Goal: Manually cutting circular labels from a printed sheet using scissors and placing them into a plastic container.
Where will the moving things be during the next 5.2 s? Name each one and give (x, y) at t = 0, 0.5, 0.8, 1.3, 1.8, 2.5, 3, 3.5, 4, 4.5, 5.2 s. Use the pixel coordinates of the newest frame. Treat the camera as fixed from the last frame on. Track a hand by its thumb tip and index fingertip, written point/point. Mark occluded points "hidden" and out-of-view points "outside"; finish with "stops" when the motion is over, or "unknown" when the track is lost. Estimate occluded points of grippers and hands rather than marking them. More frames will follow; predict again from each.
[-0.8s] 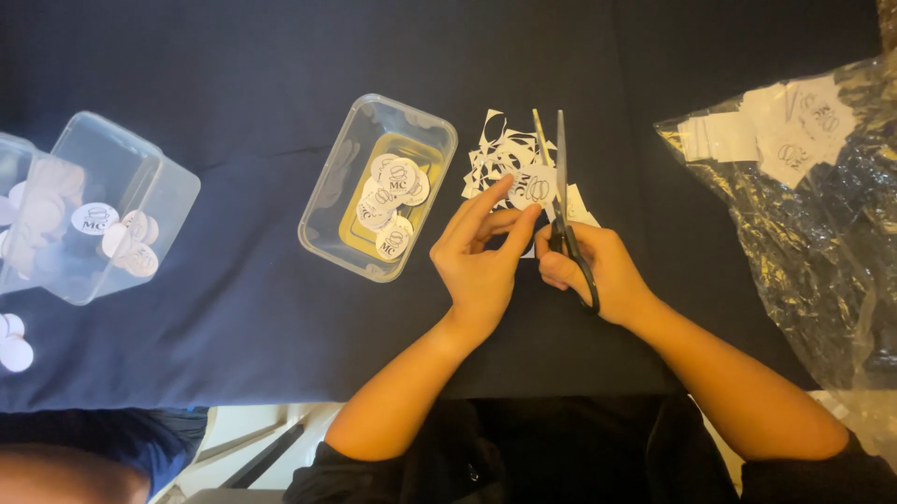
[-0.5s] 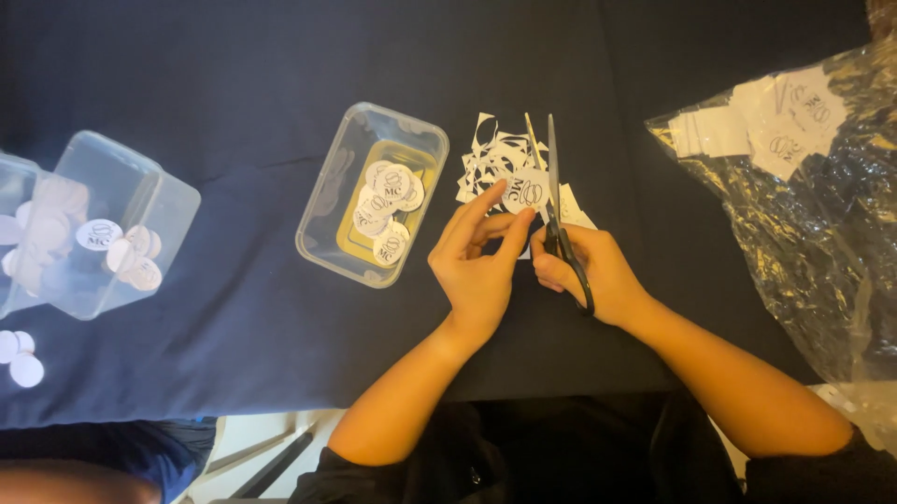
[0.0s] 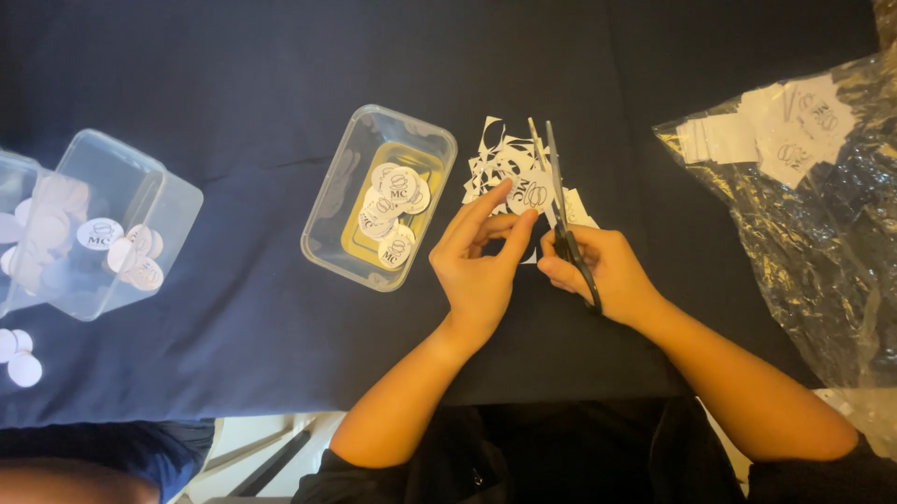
black-handled scissors: (562, 227) (571, 220) (571, 221) (571, 221) (574, 217) (571, 219) (574, 204) stops
round white MC paper label: (530, 193) (533, 189) (531, 188) (529, 187) (530, 190) (524, 190) (399, 150) (370, 148) (375, 141) (396, 158) (381, 182)
left hand: (532, 215)/(504, 183) (532, 210)/(509, 177) (528, 209)/(510, 174) (525, 208)/(508, 171) (525, 212)/(511, 175) (519, 210)/(509, 174) (395, 164)/(366, 138) (371, 158)/(360, 155) (378, 157)/(382, 152) (394, 160)/(386, 149) (390, 200)/(393, 172)
right hand: (538, 261)/(544, 263) (546, 259)/(557, 256) (548, 256)/(557, 255) (549, 255)/(555, 257) (554, 254)/(557, 252) (558, 256)/(561, 259) (558, 241)/(574, 260) (557, 240)/(564, 251) stops

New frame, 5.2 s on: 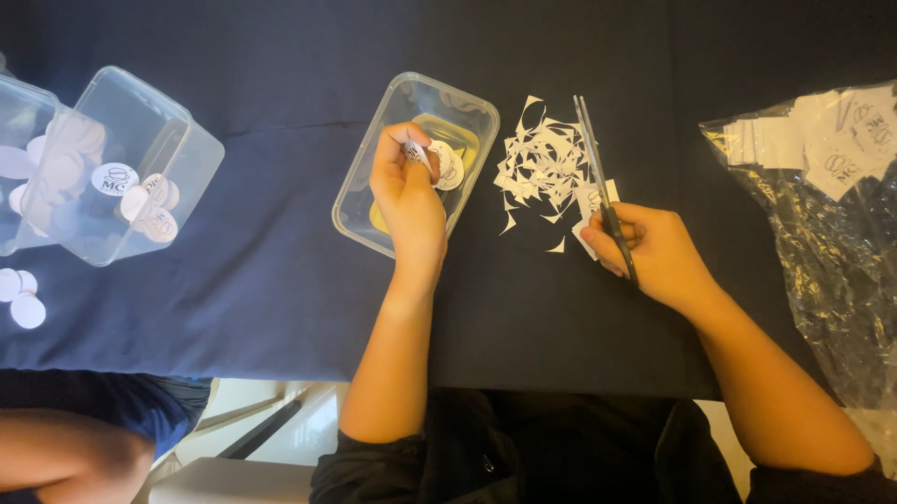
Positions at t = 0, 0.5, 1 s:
left hand: (422, 174)/(431, 144) (411, 171)/(438, 158) (442, 161)/(432, 130)

